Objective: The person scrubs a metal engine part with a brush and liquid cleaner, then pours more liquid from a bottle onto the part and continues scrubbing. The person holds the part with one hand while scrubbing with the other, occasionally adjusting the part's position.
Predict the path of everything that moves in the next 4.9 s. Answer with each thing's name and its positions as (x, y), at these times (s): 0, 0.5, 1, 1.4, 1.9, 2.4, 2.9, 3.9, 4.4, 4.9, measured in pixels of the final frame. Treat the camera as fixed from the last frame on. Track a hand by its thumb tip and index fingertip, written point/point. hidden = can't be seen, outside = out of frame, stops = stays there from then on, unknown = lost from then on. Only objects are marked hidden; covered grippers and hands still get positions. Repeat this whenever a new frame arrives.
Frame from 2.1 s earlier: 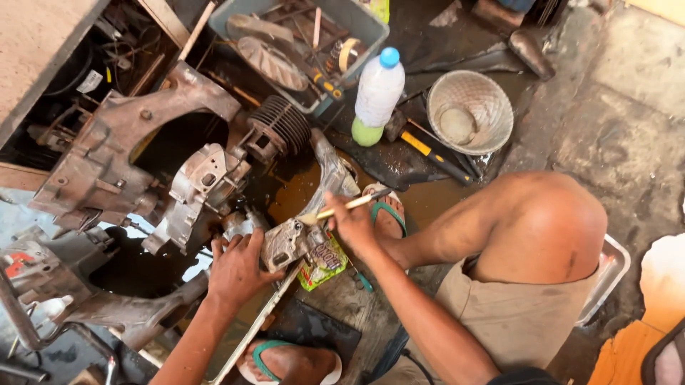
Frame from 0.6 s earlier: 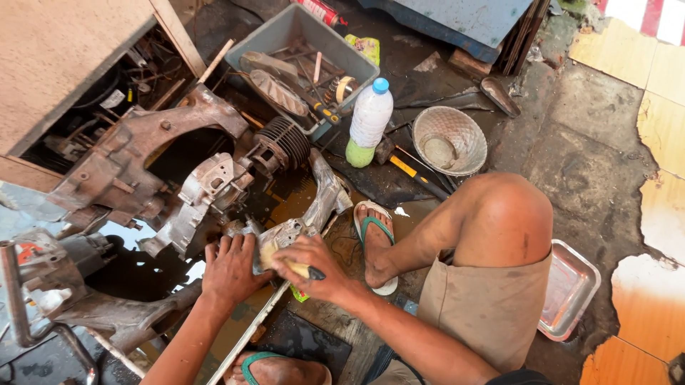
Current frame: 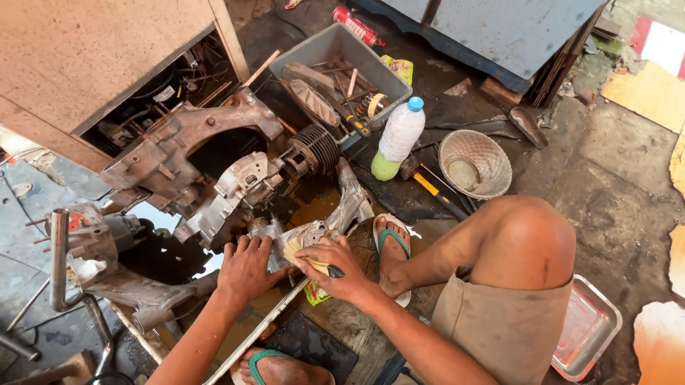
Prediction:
wooden paintbrush with black tip: (314, 264) (302, 258) (293, 237) (266, 242) (256, 247) (244, 247) (235, 246) (234, 289) (242, 291) (234, 255)
silver engine casing half with curved arm: (308, 233) (302, 231) (292, 245) (287, 252) (290, 253) (289, 254) (298, 243) stops
left hand: (291, 269)/(267, 246) (292, 270)/(266, 247) (282, 284)/(265, 254) (279, 297)/(267, 266) (277, 315)/(264, 278) (281, 309)/(266, 277) (270, 318)/(253, 287) (228, 323)/(223, 325) (204, 334)/(197, 341) (205, 314)/(204, 323)
right hand: (301, 264)/(298, 259) (286, 264)/(298, 264) (279, 246)/(289, 241) (263, 257)/(282, 246) (258, 272)/(271, 259) (250, 268)/(262, 252) (232, 260)/(248, 256) (235, 289)/(240, 282) (250, 297)/(251, 286) (227, 261)/(231, 258)

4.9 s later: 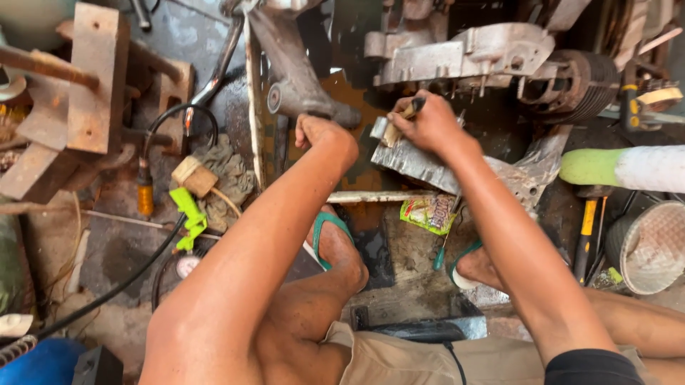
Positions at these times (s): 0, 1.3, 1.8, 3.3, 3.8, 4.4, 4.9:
wooden paintbrush with black tip: (402, 120) (420, 118) (456, 122) (545, 178) (502, 227) (500, 231) (515, 218)
silver engine casing half with curved arm: (468, 171) (468, 171) (468, 171) (461, 177) (450, 179) (452, 183) (449, 178)
left hand: (334, 148)/(321, 152) (334, 148)/(326, 153) (343, 153)/(337, 154) (395, 134)/(394, 132) (387, 161)/(393, 125) (388, 167)/(389, 128) (393, 166)/(395, 121)
right hand: (392, 119)/(395, 119) (416, 137)/(419, 135) (439, 139)/(437, 138) (503, 175)/(500, 175) (479, 219)/(470, 213) (479, 221)/(468, 218) (493, 198)/(484, 192)

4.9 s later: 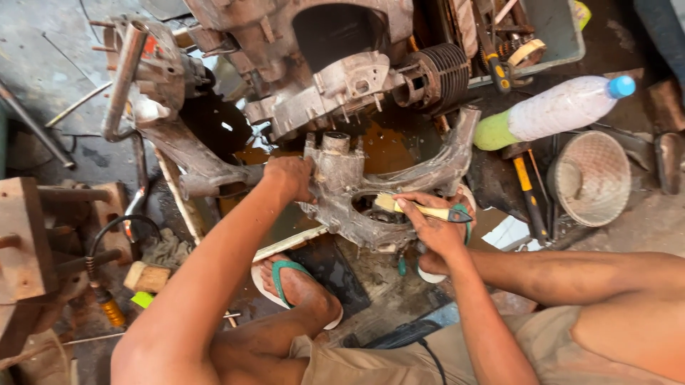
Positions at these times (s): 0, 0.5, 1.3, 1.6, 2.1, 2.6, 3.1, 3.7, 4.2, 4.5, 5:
wooden paintbrush with black tip: (423, 210) (456, 228) (436, 253) (439, 251) (428, 250) (430, 247) (427, 248) (422, 254) (420, 256) (439, 242) (415, 257)
silver engine casing half with curved arm: (366, 192) (373, 192) (374, 193) (376, 188) stops
left hand: (317, 200)/(308, 160) (306, 200)/(305, 166) (311, 203)/(305, 170) (311, 204)/(306, 168) (307, 203)/(307, 167) stops
right hand: (396, 199)/(390, 196) (425, 212)/(418, 201) (421, 235)/(423, 222) (429, 231)/(428, 215) (412, 240)/(412, 226) (418, 236)/(417, 222) (418, 231)/(415, 225) (409, 233)/(406, 226) (403, 233)/(397, 229) (429, 222)/(423, 215) (408, 228)/(403, 233)

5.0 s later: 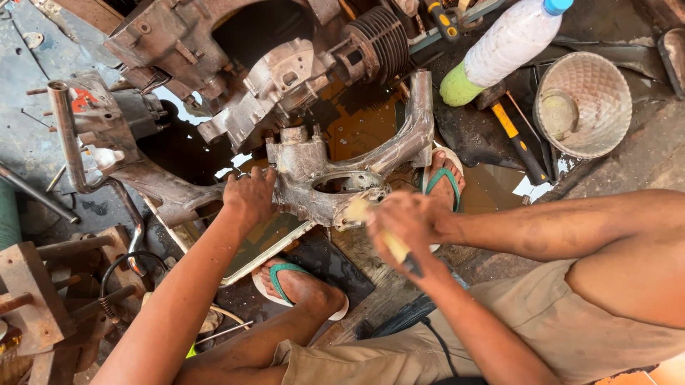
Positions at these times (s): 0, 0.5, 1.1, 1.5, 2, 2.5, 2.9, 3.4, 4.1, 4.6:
wooden paintbrush with black tip: (387, 237) (376, 242) (388, 239) (439, 192) (403, 155) (410, 158) (448, 151) (444, 145) (432, 104) (426, 74)
left hand: (278, 210)/(269, 175) (282, 211)/(269, 175) (284, 209)/(270, 177) (283, 209)/(270, 180) (284, 209)/(271, 180) (289, 204)/(276, 173) (286, 205)/(273, 175) (280, 201)/(266, 176) (282, 199)/(268, 175) (293, 193)/(269, 183)
right hand: (374, 210)/(371, 216) (370, 217)/(370, 216) (374, 218)/(372, 214) (440, 169)/(415, 173) (379, 163)/(394, 155) (395, 164)/(399, 167) (432, 137)/(425, 141) (452, 130)/(433, 149) (423, 111)/(424, 114) (424, 71)/(417, 76)

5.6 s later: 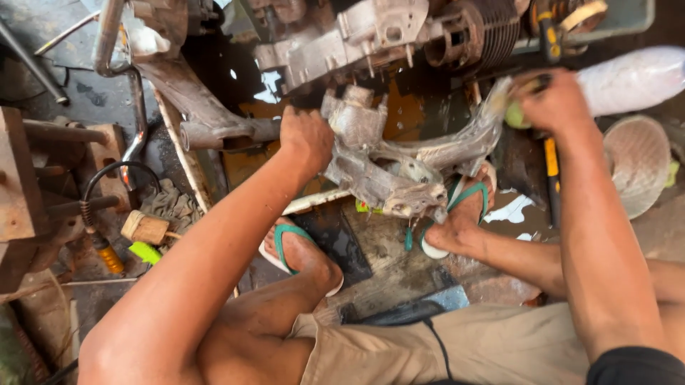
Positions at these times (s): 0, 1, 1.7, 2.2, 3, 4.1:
wooden paintbrush with black tip: (521, 88) (529, 152) (497, 185) (503, 179) (483, 182) (494, 176)
left hand: (322, 153)/(317, 135) (334, 143)/(309, 121) (371, 109)/(346, 85) (349, 112)/(327, 92) (349, 138)/(334, 117) (350, 145)/(335, 124)
right hand: (528, 93)/(513, 84) (533, 151)/(523, 148) (497, 181)/(493, 170) (501, 175)/(510, 164) (466, 186)/(462, 175) (495, 172)/(501, 155)

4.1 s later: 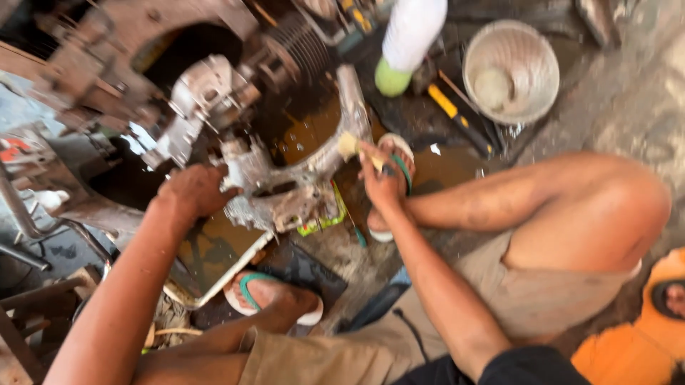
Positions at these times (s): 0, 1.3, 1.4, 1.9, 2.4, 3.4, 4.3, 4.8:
wooden paintbrush with black tip: (367, 154) (342, 161) (339, 156) (339, 163) (353, 135) (353, 154) (274, 219) (266, 216)
silver engine casing half with curved arm: (281, 184) (291, 179) (291, 179) (290, 183) (286, 182) (294, 179) (285, 181) (262, 189)
left hand: (238, 192)/(226, 181) (302, 168)/(290, 159) (304, 168)/(293, 153) (294, 165)/(289, 147) (279, 155)/(276, 157) (271, 171)/(271, 168) (237, 170)/(246, 164) (203, 146)/(247, 171)
right hand: (365, 151)/(362, 135) (340, 169)/(331, 166) (340, 162)/(330, 158) (333, 168)/(329, 169) (348, 135)/(340, 132) (343, 163)/(347, 160) (268, 219)/(262, 215) (258, 239)/(263, 235)

